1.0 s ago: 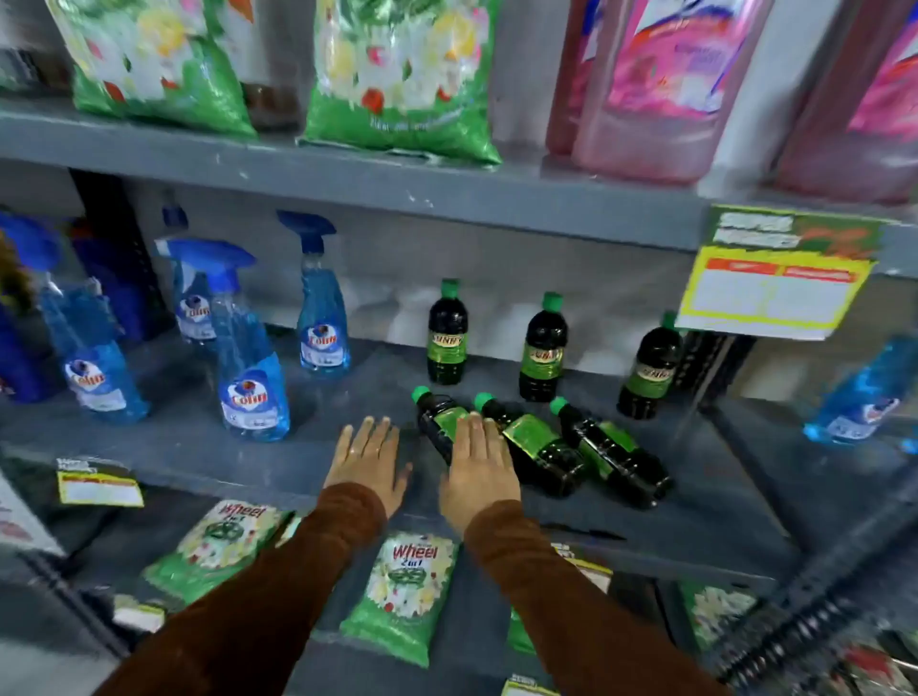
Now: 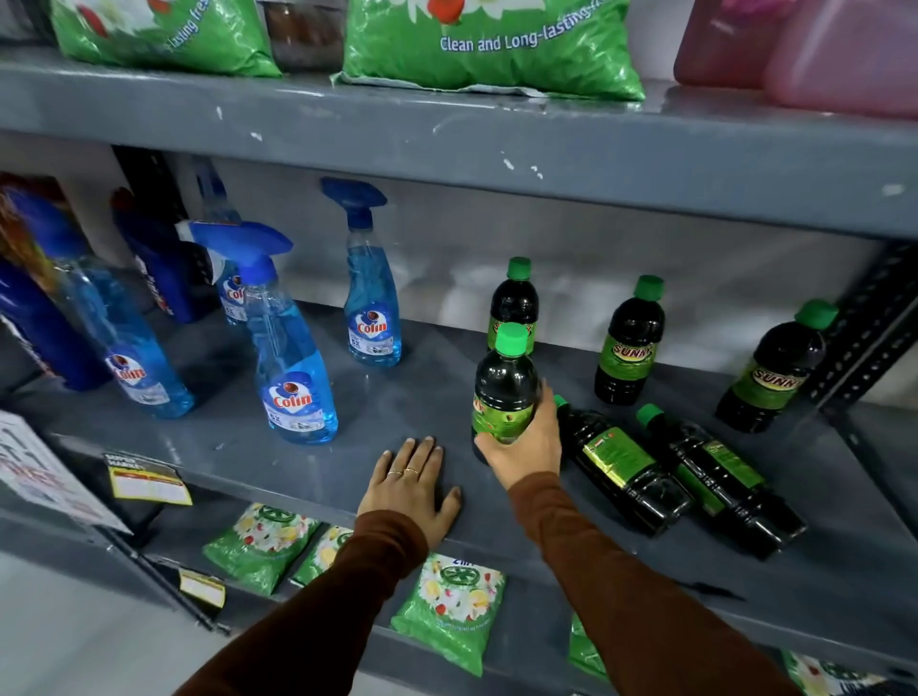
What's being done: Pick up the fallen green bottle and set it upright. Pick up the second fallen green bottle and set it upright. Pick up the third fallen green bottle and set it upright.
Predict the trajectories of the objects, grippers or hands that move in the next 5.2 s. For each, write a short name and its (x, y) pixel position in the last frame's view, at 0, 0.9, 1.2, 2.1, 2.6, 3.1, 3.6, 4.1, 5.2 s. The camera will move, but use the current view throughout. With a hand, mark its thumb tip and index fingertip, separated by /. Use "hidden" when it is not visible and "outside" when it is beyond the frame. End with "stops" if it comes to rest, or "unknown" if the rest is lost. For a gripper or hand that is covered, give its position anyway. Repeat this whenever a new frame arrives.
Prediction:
dark Sunny bottle with green cap: (505, 397) (488, 418) (476, 444) (473, 455) stops
dark Sunny bottle with green cap: (620, 465) (620, 465) (620, 465) (604, 449) (622, 430) (622, 428) (629, 445) (657, 493) (660, 495)
dark Sunny bottle with green cap: (721, 481) (721, 481) (721, 481) (721, 481) (721, 481) (721, 481) (721, 481) (721, 481) (774, 460)
left hand: (457, 487)/(438, 435) (444, 541)/(422, 482) (444, 567)/(424, 468) (458, 564)/(426, 462) (463, 564)/(427, 462) (463, 562)/(425, 461) (468, 537)/(429, 465) (474, 544)/(429, 474) (481, 541)/(427, 465)
right hand: (477, 435)/(535, 386) (460, 477)/(486, 438) (445, 504)/(475, 460) (587, 492)/(624, 444) (567, 451)/(668, 441) (570, 457)/(665, 426) (590, 502)/(628, 460) (617, 562)/(639, 499) (745, 486)/(806, 458)

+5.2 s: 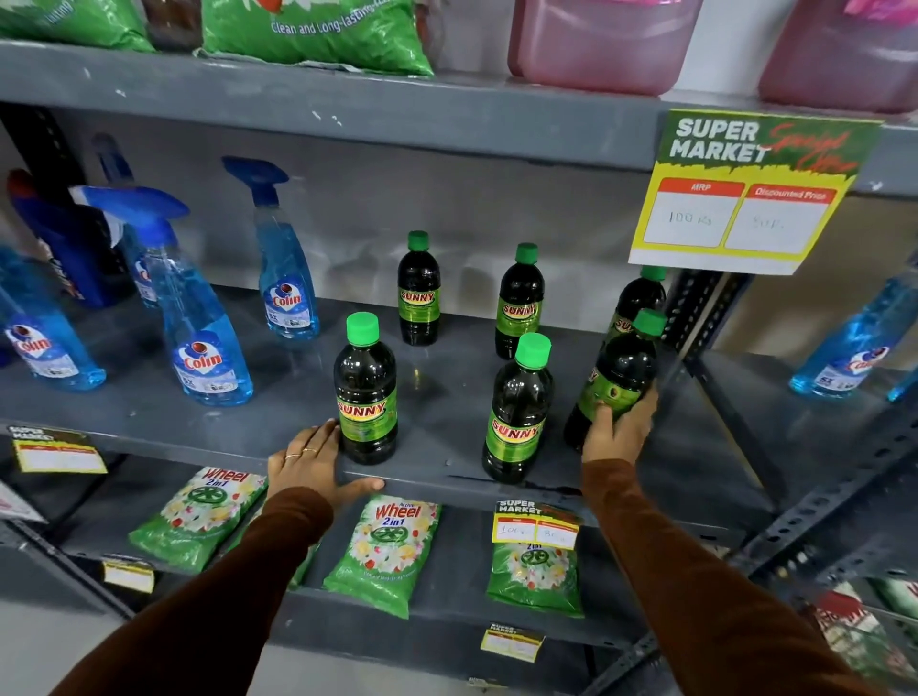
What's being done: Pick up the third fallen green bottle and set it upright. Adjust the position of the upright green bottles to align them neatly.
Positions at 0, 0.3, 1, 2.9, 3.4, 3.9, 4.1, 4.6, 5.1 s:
dark Sunny bottle with green cap: (615, 382) (614, 390) (630, 396) (667, 440) stops
left hand: (383, 472)/(336, 414) (384, 473)/(337, 415) (383, 471)/(336, 415) (312, 415)/(329, 432) (463, 428)/(477, 437) (461, 415)/(481, 437) (483, 441)/(483, 455) (606, 447)/(613, 463) (608, 441)/(609, 457)
right hand: (593, 404)/(642, 380) (576, 421)/(649, 395) (581, 431)/(626, 422) (398, 437)/(394, 436) (546, 444)/(548, 445) (556, 439)/(530, 457) (598, 463)/(566, 476) (699, 454)/(664, 464) (710, 463)/(672, 471)

